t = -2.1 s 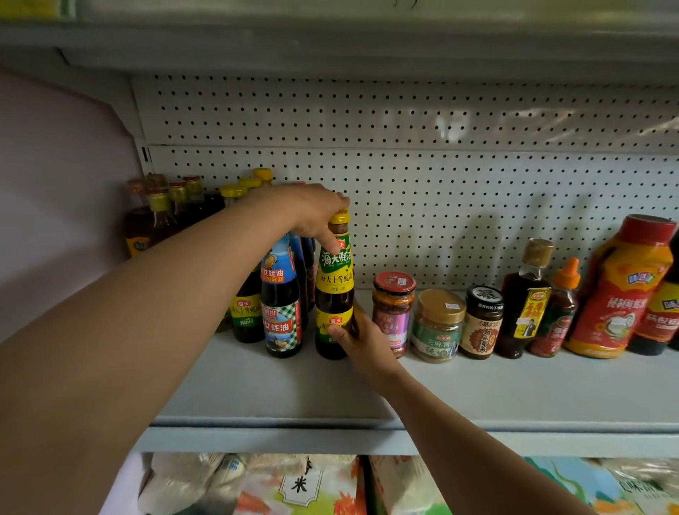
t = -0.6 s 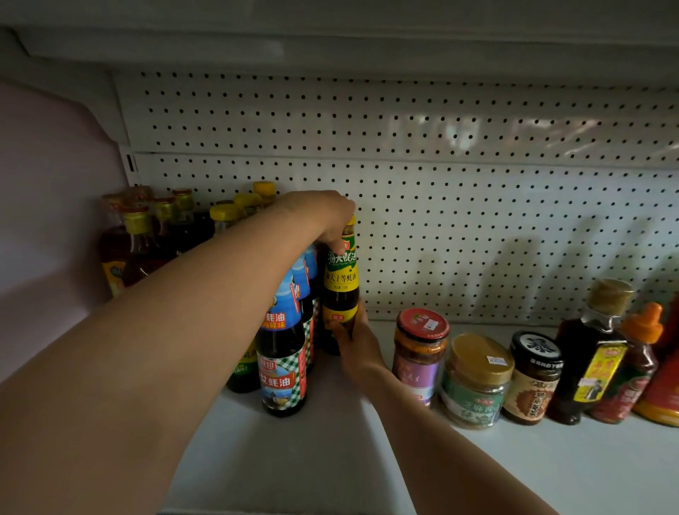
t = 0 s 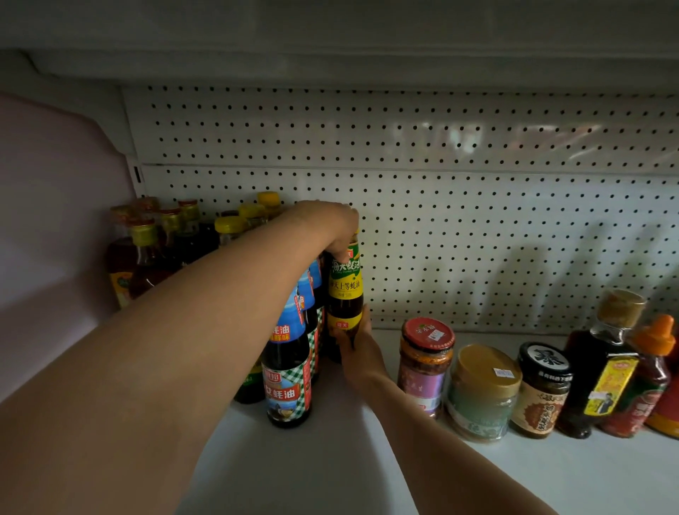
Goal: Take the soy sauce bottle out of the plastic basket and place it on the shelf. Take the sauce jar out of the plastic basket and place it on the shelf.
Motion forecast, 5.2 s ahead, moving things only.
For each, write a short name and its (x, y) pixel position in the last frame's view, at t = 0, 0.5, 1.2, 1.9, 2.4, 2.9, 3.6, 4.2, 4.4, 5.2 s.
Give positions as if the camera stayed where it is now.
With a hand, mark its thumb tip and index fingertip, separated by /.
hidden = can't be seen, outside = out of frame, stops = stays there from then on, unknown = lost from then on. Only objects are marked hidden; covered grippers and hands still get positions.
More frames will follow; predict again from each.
left hand: (347, 257)/(346, 219) (351, 252)/(357, 188) outside outside outside outside outside outside outside outside
right hand: (342, 334)/(352, 305) (336, 368)/(336, 363) outside/(431, 511) outside outside outside outside outside outside outside

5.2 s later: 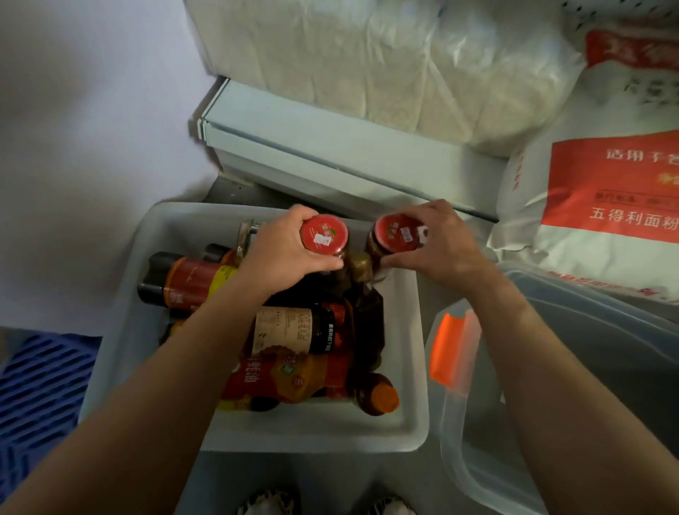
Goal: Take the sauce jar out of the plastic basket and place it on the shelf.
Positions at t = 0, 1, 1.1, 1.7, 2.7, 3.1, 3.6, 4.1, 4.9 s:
red-lidded chili jar with purple label: (324, 239) (305, 233) (307, 230) hidden hidden hidden hidden hidden hidden
red-lidded chili jar with purple label: (396, 238) (375, 249) (370, 242) hidden hidden hidden hidden hidden hidden
left hand: (346, 266)/(323, 220) (289, 162)/(325, 204) (290, 165)/(325, 204) unknown
right hand: (382, 262)/(396, 212) (364, 193)/(348, 219) (360, 208)/(345, 218) unknown

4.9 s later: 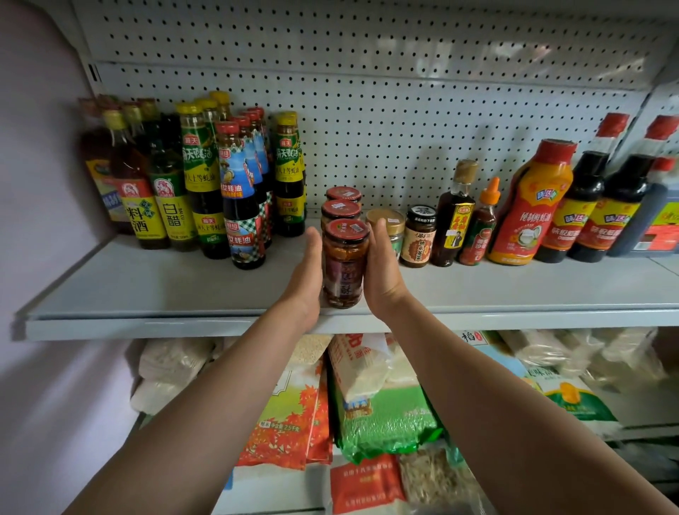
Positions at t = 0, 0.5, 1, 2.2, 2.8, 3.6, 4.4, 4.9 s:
red-lidded chili jar with purple label: (343, 196) (345, 192) (329, 189) (333, 186) (339, 184) (328, 171) hidden hidden
red-lidded chili jar with purple label: (341, 213) (340, 209) (338, 205) (339, 203) (343, 201) (333, 185) (330, 173) (330, 171)
red-lidded chili jar with purple label: (345, 264) (344, 262) (339, 259) (339, 261) (338, 255) (329, 234) (323, 219) (322, 215)
left hand: (317, 225)/(346, 233) (310, 211)/(354, 225) (315, 207)/(353, 214) (357, 215)/(348, 191) (352, 230)/(345, 192) (340, 213)/(332, 183) (332, 201)/(325, 179) (329, 200)/(323, 173)
right hand: (380, 219)/(340, 220) (377, 203)/(334, 209) (365, 206)/(328, 214) (337, 262)/(337, 244) (337, 259)/(337, 237) (324, 239)/(336, 229) (320, 225)/(333, 218) (318, 220)/(331, 215)

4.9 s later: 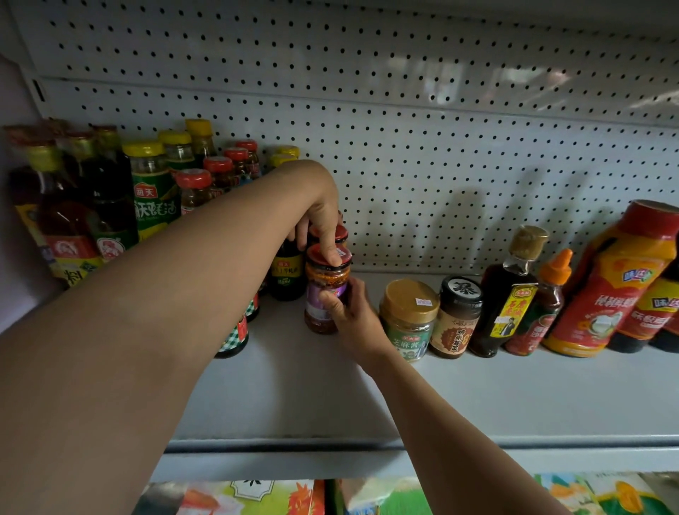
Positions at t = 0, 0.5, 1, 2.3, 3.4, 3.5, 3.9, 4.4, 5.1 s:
left hand: (336, 269)/(330, 224) (335, 266)/(328, 225) (337, 260)/(328, 213) outside outside outside outside outside outside
right hand: (321, 291)/(337, 279) (320, 290)/(338, 277) (318, 292)/(335, 282) outside outside outside outside outside outside

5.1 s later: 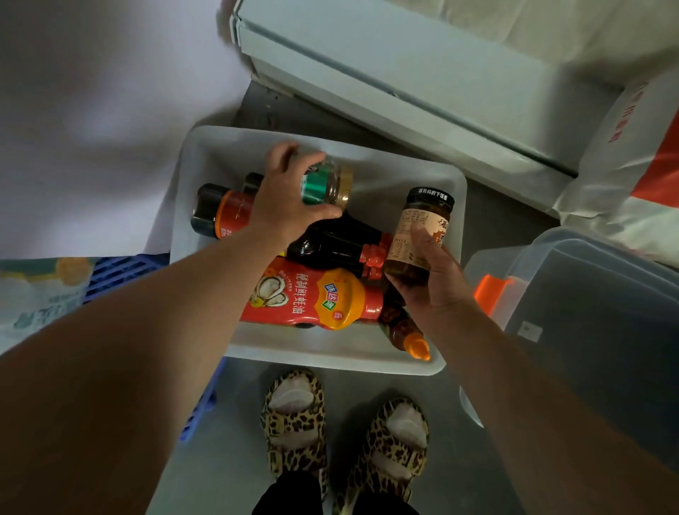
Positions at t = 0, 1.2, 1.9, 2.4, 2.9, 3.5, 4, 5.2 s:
gold-lidded jar with green label: (319, 185) (316, 185) (338, 246) hidden hidden hidden hidden hidden
black-lidded jar with beige label: (419, 235) (410, 248) (487, 250) hidden hidden hidden hidden hidden
left hand: (337, 214)/(320, 157) (327, 215)/(318, 153) (264, 192)/(360, 246) unknown
right hand: (409, 231)/(411, 233) (398, 247)/(399, 243) (494, 241)/(442, 238) unknown

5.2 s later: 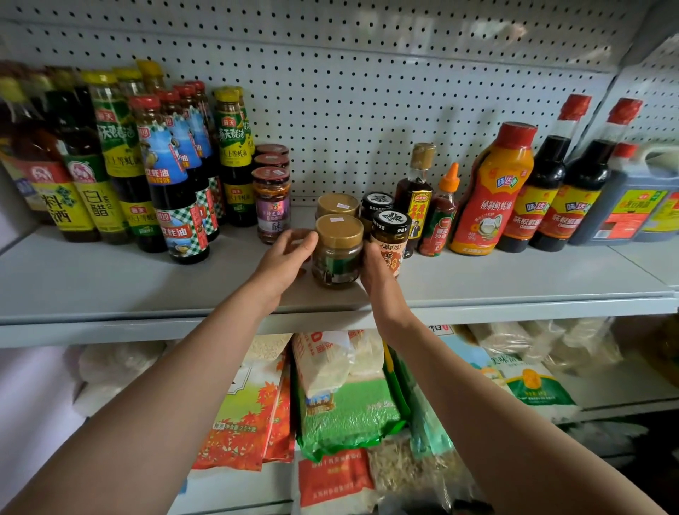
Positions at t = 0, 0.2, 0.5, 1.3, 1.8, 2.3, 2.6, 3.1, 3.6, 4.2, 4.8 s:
gold-lidded jar with green label: (337, 207) (337, 207) (337, 207) (341, 205) (328, 204) (325, 204) (326, 200) (325, 186) (314, 169) stops
gold-lidded jar with green label: (338, 251) (339, 251) (338, 251) (335, 251) (328, 251) (325, 249) (322, 244) (315, 227) (311, 209) (309, 205) (314, 186)
left hand: (316, 232)/(313, 234) (320, 222)/(317, 219) (325, 226)/(326, 212) (342, 215)/(344, 201) (339, 219)/(328, 204) (333, 222)/(324, 201) (331, 215)/(323, 197) (324, 202)/(320, 181) (315, 187)/(311, 170) (318, 182)/(310, 161) (397, 203)/(387, 197)
right hand: (367, 244)/(353, 234) (365, 241)/(349, 231) (367, 242)/(364, 236) (358, 224)/(346, 220) (348, 220)/(332, 212) (333, 259)/(343, 231) (327, 252)/(336, 226) (319, 236)/(333, 212) (315, 215)/(331, 195) (314, 209)/(331, 195) (424, 230)/(427, 220)

